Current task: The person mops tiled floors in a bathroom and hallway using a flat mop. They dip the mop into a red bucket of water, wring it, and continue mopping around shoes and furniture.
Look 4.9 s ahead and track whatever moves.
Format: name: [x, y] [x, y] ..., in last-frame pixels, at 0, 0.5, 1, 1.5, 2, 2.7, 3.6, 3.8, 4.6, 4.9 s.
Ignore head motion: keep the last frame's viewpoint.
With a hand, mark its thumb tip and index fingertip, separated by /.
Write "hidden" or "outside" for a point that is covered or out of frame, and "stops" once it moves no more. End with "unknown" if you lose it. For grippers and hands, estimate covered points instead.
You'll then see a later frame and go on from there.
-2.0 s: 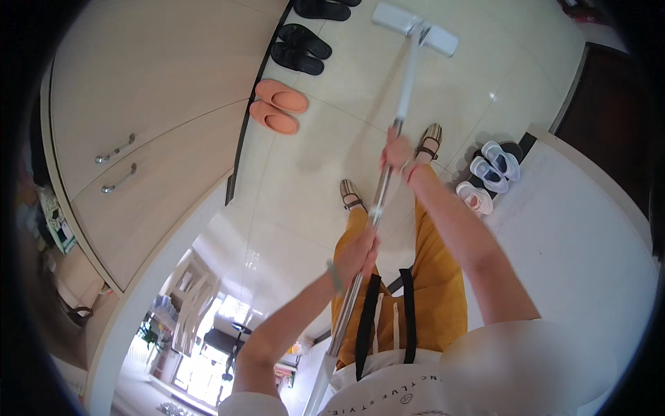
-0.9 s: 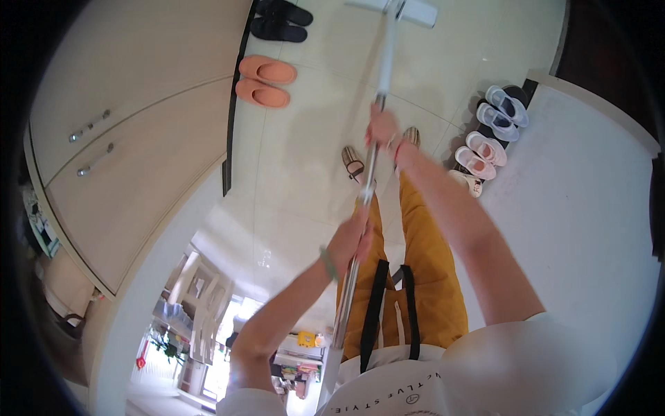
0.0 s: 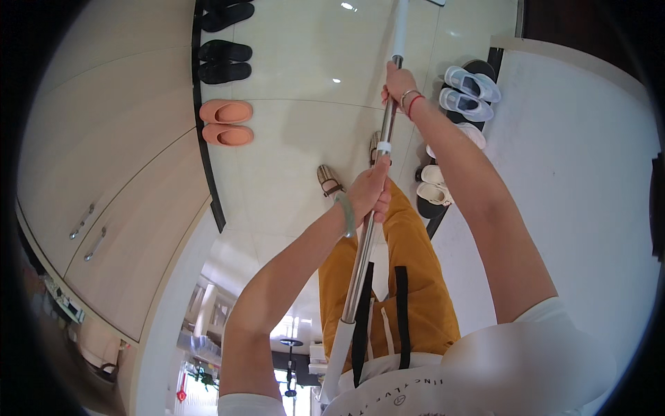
white flat mop with metal handle: [398, 56] [336, 218] [352, 156] [337, 188] [327, 164] [307, 283] [302, 241] [304, 287] [294, 202] [299, 288]
left hand: [386, 160]/[384, 192] [306, 318]/[307, 334] [331, 263]/[333, 285] [328, 309]/[339, 328] [332, 282]/[345, 303] [307, 358]/[316, 370] [307, 323]/[316, 336] [310, 358]/[316, 371] [298, 294]/[310, 306] [299, 358]/[306, 369]
right hand: [388, 68]/[384, 86] [326, 227]/[322, 242] [348, 159]/[344, 183] [332, 197]/[333, 216] [327, 172]/[329, 194] [306, 286]/[309, 299] [304, 241]/[309, 255] [305, 289]/[308, 300] [299, 201]/[301, 209] [298, 289]/[300, 299]

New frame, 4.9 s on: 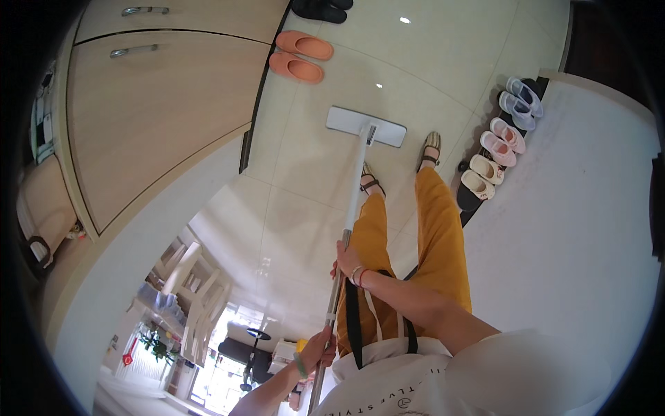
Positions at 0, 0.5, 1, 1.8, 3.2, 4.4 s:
white flat mop with metal handle: [347, 230] [439, 92] [407, 182] [488, 96] [400, 138] [353, 192]
left hand: [328, 323]/[333, 341] [419, 177]/[414, 206] [378, 286]/[381, 309] [472, 173]/[463, 198] [376, 228]/[374, 246] [343, 274]/[351, 285]
right hand: [339, 235]/[337, 251] [427, 99]/[420, 114] [391, 192]/[387, 208] [471, 99]/[464, 113] [397, 133]/[394, 144] [362, 182]/[360, 195]

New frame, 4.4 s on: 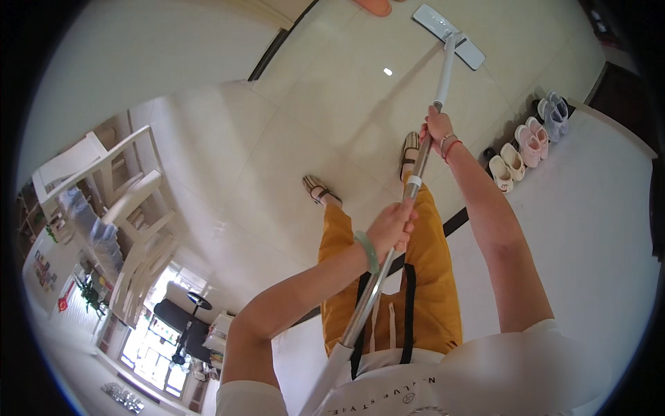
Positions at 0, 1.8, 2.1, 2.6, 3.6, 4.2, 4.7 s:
white flat mop with metal handle: [439, 103] [288, 228] [291, 121] [266, 256] [308, 230] [384, 168] [432, 173]
left hand: [407, 203]/[408, 224] [269, 316]/[271, 329] [261, 218]/[267, 237] [255, 337]/[256, 352] [280, 315]/[280, 331] [342, 265]/[334, 284] [380, 250]/[367, 268]
right hand: [430, 108]/[423, 123] [286, 229]/[286, 243] [302, 121]/[300, 132] [265, 259]/[269, 268] [307, 231]/[303, 242] [373, 169]/[365, 181] [416, 168]/[406, 178]

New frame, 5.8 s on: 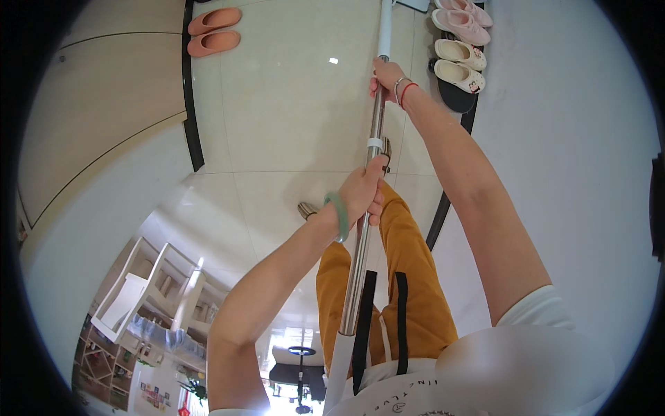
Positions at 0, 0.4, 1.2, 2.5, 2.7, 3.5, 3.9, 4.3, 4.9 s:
white flat mop with metal handle: [383, 56] [343, 177] [367, 218] [280, 300] [289, 295] [440, 241] [446, 243] [435, 247] [359, 285]
left hand: [378, 161]/[374, 191] [316, 281]/[313, 299] [339, 311]/[334, 325] [263, 371]/[263, 379] [270, 368]/[267, 375] [390, 315]/[373, 328] [396, 323]/[383, 337] [393, 322]/[378, 329] [315, 349]/[310, 355]
right hand: [374, 65]/[372, 76] [335, 175]/[330, 194] [356, 212]/[353, 224] [272, 300]/[270, 308] [280, 296]/[277, 306] [420, 217]/[410, 222] [425, 220]/[414, 225] [420, 230]/[409, 234] [348, 275]/[340, 282]

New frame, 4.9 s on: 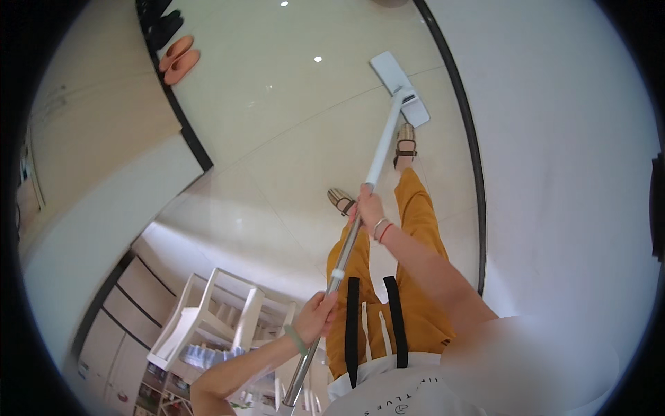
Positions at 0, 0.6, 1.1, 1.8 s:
white flat mop with metal handle: [370, 184] [311, 230] [293, 115] [306, 244]
left hand: [334, 295]/[332, 309] [331, 336]/[338, 351] [319, 215]/[336, 234] [332, 336]/[345, 349]
right hand: [360, 186]/[356, 202] [311, 236]/[315, 251] [303, 117]/[309, 130] [312, 244]/[322, 255]

